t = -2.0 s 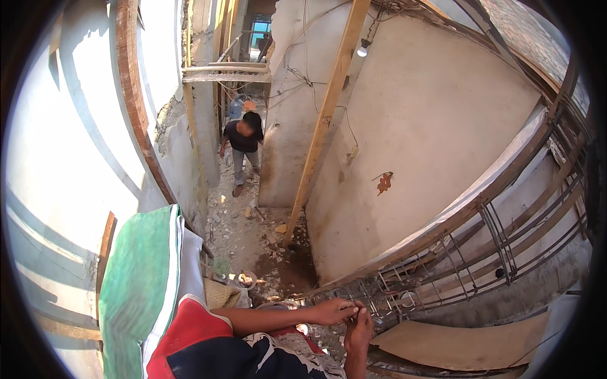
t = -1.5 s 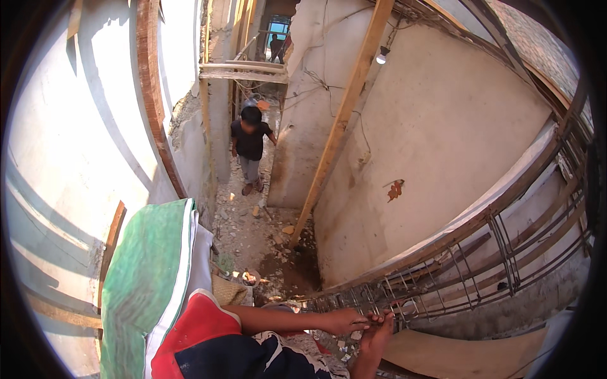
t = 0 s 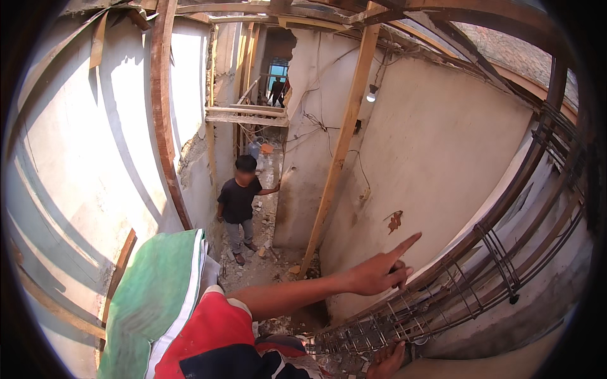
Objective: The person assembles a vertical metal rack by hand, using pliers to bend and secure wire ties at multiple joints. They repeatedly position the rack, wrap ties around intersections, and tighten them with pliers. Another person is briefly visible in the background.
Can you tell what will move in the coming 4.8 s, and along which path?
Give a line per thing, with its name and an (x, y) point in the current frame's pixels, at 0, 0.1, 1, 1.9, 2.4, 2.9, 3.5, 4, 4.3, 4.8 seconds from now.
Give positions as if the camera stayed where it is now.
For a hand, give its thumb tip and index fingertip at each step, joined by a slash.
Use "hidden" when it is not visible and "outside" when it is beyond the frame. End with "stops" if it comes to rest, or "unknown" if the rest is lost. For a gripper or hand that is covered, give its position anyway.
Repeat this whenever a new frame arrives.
thin wire tie: hidden hidden hidden hidden (407, 345) (402, 361) (396, 377) (373, 374) (359, 372) (335, 366)
left hand: (410, 276)/(417, 241) (442, 216)/(437, 171) (327, 335)/(329, 332) (286, 335)/(285, 335) (280, 337)/(281, 336) (276, 335)/(275, 334) (269, 338)/(267, 338) (318, 351)/(320, 350) (333, 371)/(335, 371) (334, 364)/(334, 363)
right hand: (392, 346)/(395, 339) (388, 349)/(394, 342) (377, 343)/(370, 345) (373, 342)/(371, 342) (411, 350)/(407, 345) (496, 346)/(496, 341) outside/(393, 378) outside (328, 374)/(321, 375) (335, 374)/(330, 372)

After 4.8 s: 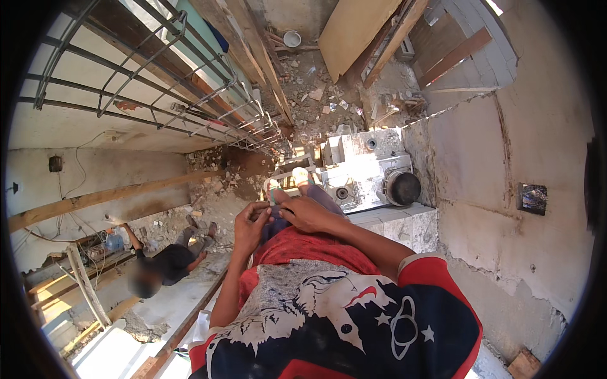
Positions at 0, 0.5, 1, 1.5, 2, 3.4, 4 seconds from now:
thin wire tie: (272, 208) (263, 198) (260, 185) (244, 186) (242, 190) (240, 209) (199, 181)
left hand: (269, 210)/(269, 206) (254, 198)/(260, 194) (243, 185)/(256, 182) (222, 189)/(239, 182) (210, 193)/(223, 187) (193, 192)/(209, 188) (173, 177)/(195, 163)
right hand: (282, 212)/(282, 211) (271, 201)/(276, 204) (271, 186)/(277, 196) (257, 186)/(263, 197) (252, 191)/(257, 203) (253, 207)/(254, 218) (212, 191)/(205, 184)

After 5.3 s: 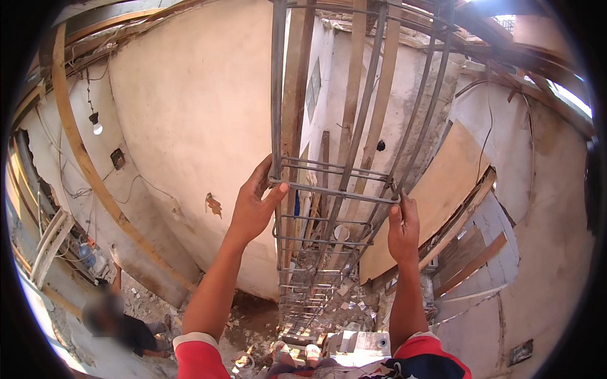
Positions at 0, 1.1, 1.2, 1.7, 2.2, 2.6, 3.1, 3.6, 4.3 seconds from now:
rectangular steel rebar stirrup: (334, 187) (353, 93) (358, 94) (351, 93) (343, 89) (337, 87) (338, 89) (340, 90) (343, 89)
thin wire tie: hidden hidden hidden hidden (375, 81) (372, 85) (369, 90) (365, 96) (372, 97)
left hand: (287, 183)/(276, 157) (321, 88)/(290, 77) (323, 87)/(294, 76) (320, 84)/(293, 74) (323, 85)/(294, 75) (327, 86)/(300, 78) (324, 86)/(300, 78) (327, 88)/(301, 79) (329, 87)/(298, 74)
right hand: (393, 205)/(401, 186) (415, 113)/(410, 109) (427, 115)/(424, 106) (404, 98)/(395, 95) (384, 84)/(383, 77) (360, 121)/(363, 87) (352, 113)/(361, 100) (369, 104)/(371, 91) (379, 98)/(383, 95)

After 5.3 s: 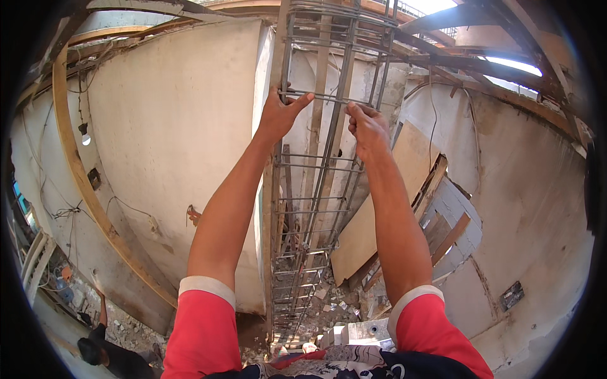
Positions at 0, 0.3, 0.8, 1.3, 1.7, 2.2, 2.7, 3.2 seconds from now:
long-handled metal pliers: hidden hidden (303, 252) (359, 249) (329, 329) (372, 145) (361, 132) (364, 136)
right hand: (351, 104)/(348, 108) (340, 197)/(344, 193) (298, 255)/(305, 253) (371, 238)/(372, 235) (332, 331)/(324, 322) (377, 173)/(377, 154) (369, 160)/(365, 141) (363, 161)/(377, 145)

